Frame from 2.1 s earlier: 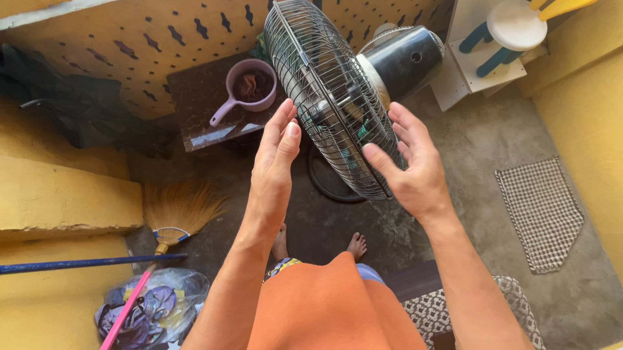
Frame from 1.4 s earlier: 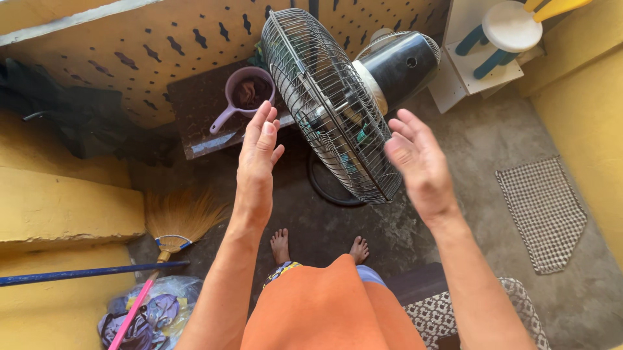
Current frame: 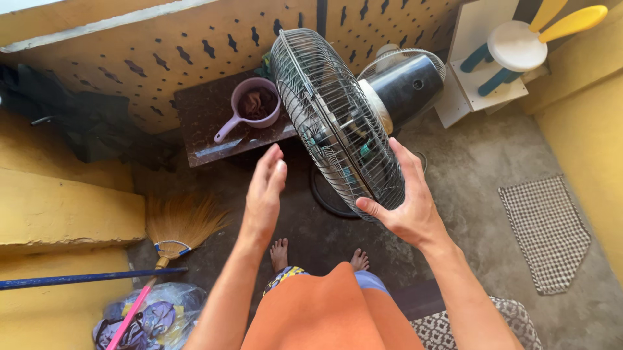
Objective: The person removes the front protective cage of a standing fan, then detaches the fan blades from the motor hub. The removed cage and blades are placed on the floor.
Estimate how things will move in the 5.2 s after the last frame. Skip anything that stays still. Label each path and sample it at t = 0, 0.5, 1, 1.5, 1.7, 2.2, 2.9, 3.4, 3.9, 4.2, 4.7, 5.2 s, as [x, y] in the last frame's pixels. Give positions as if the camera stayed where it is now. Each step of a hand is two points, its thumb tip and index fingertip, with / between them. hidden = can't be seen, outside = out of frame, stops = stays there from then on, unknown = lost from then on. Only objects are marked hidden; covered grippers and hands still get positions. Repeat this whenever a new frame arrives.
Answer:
standing fan with wire cage: [350, 119] [357, 125] [354, 125] [360, 124] [367, 125] [374, 129] [373, 128] [367, 131] [369, 119] [372, 108] [367, 108] [367, 108]
left hand: [280, 165]/[275, 146] [259, 39]/[273, 41] [263, 44]/[287, 51] [272, 45]/[291, 56] [275, 43]/[290, 50] [276, 68]/[287, 71] [261, 70]/[268, 82] [264, 67]/[276, 65] [295, 82]/[289, 69] [317, 96]/[304, 80] [291, 187]/[281, 173] [263, 223]/[257, 211]
right hand: [356, 205]/[392, 140] [387, 194]/[421, 154] [399, 189]/[423, 153] [424, 185]/[434, 156] [433, 188]/[438, 158] [468, 196]/[472, 167] [487, 182]/[466, 165] [456, 212]/[453, 187] [425, 224]/[438, 201] [415, 234]/[429, 210] [455, 269]/[458, 249] [433, 213]/[431, 194]

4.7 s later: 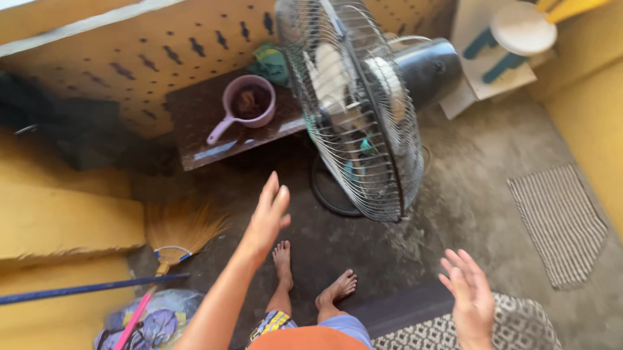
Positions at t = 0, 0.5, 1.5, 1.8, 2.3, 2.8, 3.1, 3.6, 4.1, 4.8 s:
standing fan with wire cage: [365, 107] [365, 107] [350, 106] [349, 107] [354, 111] [352, 115] [353, 115] [354, 119] [352, 111] [360, 111]
left hand: [283, 190]/[273, 174] [256, 228]/[251, 214] [372, 175]/[295, 92] [366, 167]/[295, 90] [362, 161]/[299, 86] [356, 148]/[290, 96] [351, 142]/[290, 94] [344, 125]/[293, 97] [343, 114]/[290, 86] [336, 128]/[319, 110]
right hand: [457, 271]/[461, 251] [433, 215]/[431, 194] [361, 221]/[368, 211] [360, 221]/[366, 216] [362, 213]/[364, 213] [359, 218]/[363, 215] [374, 216]/[368, 216] [362, 215]/[362, 223] [366, 222]/[358, 218] [402, 181]/[425, 145]

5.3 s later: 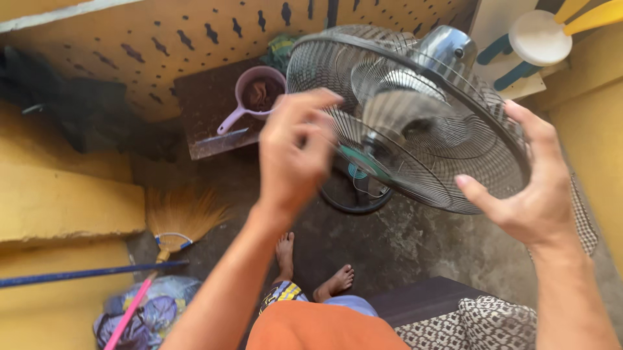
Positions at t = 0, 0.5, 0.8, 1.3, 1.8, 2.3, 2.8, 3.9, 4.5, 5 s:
standing fan with wire cage: [409, 117] [411, 124] [406, 128] [402, 132] [400, 129] [401, 129] [398, 131] [402, 127] [397, 124] [397, 137]
left hand: [323, 124]/[326, 105] [283, 63]/[296, 69] [289, 83]/[296, 87] [294, 85]/[296, 93] [296, 71]/[298, 87] [297, 70]/[292, 86] [295, 68]/[291, 82] [298, 66]/[286, 87] [297, 51]/[285, 70] [400, 127]/[403, 105]
right hand: [457, 181]/[508, 107] [476, 187]/[520, 120] [481, 192]/[517, 123] [442, 188]/[505, 116] [437, 182]/[499, 115] [434, 187]/[498, 120] [431, 187]/[494, 123] [432, 181]/[492, 110] [423, 190]/[494, 115] [405, 202]/[474, 127]

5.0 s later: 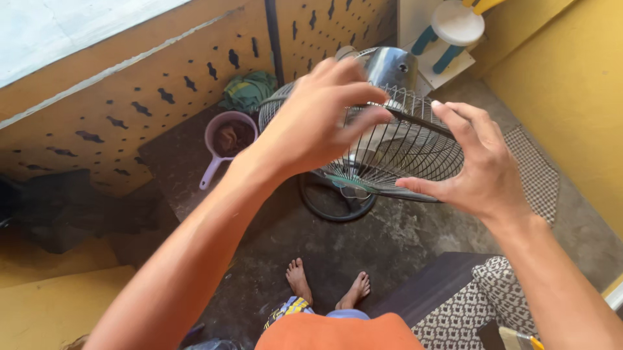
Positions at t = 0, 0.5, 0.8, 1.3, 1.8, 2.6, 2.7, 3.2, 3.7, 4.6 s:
standing fan with wire cage: [375, 136] [360, 128] [360, 121] [345, 119] [348, 125] [354, 129] [357, 129] [356, 132] [366, 133] [369, 139]
left hand: [376, 128]/[372, 109] [337, 112]/[349, 89] [332, 94]/[331, 62] [325, 106]/[321, 76] [239, 129]/[243, 127] [256, 124]/[249, 141] [256, 123]/[247, 140] [252, 123]/[249, 138] [251, 134]/[249, 149] [246, 126]/[242, 142]
right hand: [400, 190]/[436, 110] [360, 208]/[387, 144] [363, 142]/[372, 109] [348, 129]/[339, 102] [375, 135]/[371, 99] [401, 166]/[395, 87] [402, 166]/[396, 88] [395, 171]/[391, 95] [425, 186]/[429, 96] [428, 192]/[458, 114]

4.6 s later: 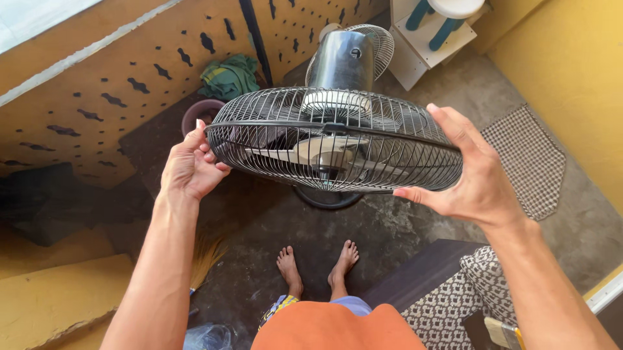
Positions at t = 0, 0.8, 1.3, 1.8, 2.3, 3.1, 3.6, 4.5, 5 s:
standing fan with wire cage: [334, 134] [345, 125] [344, 124] [338, 117] [338, 125] [330, 128] [330, 130] [315, 125] [299, 146]
left hand: [199, 119]/[196, 137] [213, 125]/[208, 145] [202, 121]/[200, 142] [189, 131]/[195, 143] [199, 154]/[203, 165] [200, 176]/[203, 183] [190, 181]/[194, 184] [207, 154]/[213, 148] [218, 185]/[216, 182]
right hand: [396, 198]/[429, 108] [423, 178]/[443, 79] [418, 168]/[427, 74] [414, 162]/[435, 72] [413, 163]/[426, 70] [420, 159]/[439, 62] [409, 167]/[438, 78] [219, 104]/[231, 76] [226, 129]/[231, 101]

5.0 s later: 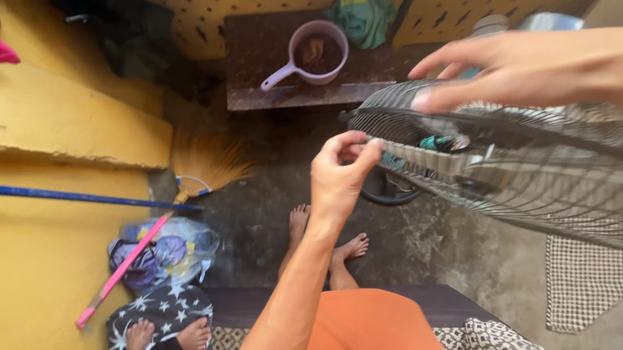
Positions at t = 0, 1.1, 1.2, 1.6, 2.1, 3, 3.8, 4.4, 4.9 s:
standing fan with wire cage: [492, 156] [480, 161] [482, 164] [495, 153] [530, 152] [495, 135] [511, 125] [494, 136] [464, 146]
left hand: [376, 144]/[364, 137] [392, 164]/[372, 161] [388, 161]/[368, 157] [392, 92]/[379, 101] [406, 69]/[396, 78] [378, 125]/[397, 130] [377, 123]/[394, 130] [375, 122]/[395, 128] [368, 114]/[393, 124]
right hand: [433, 96]/[431, 66] [399, 128]/[397, 111] [396, 118]/[398, 102] [484, 79]/[475, 44] outside [474, 244]/[472, 232] [455, 210]/[443, 190] [438, 193]/[436, 174] [461, 220]/[457, 206]

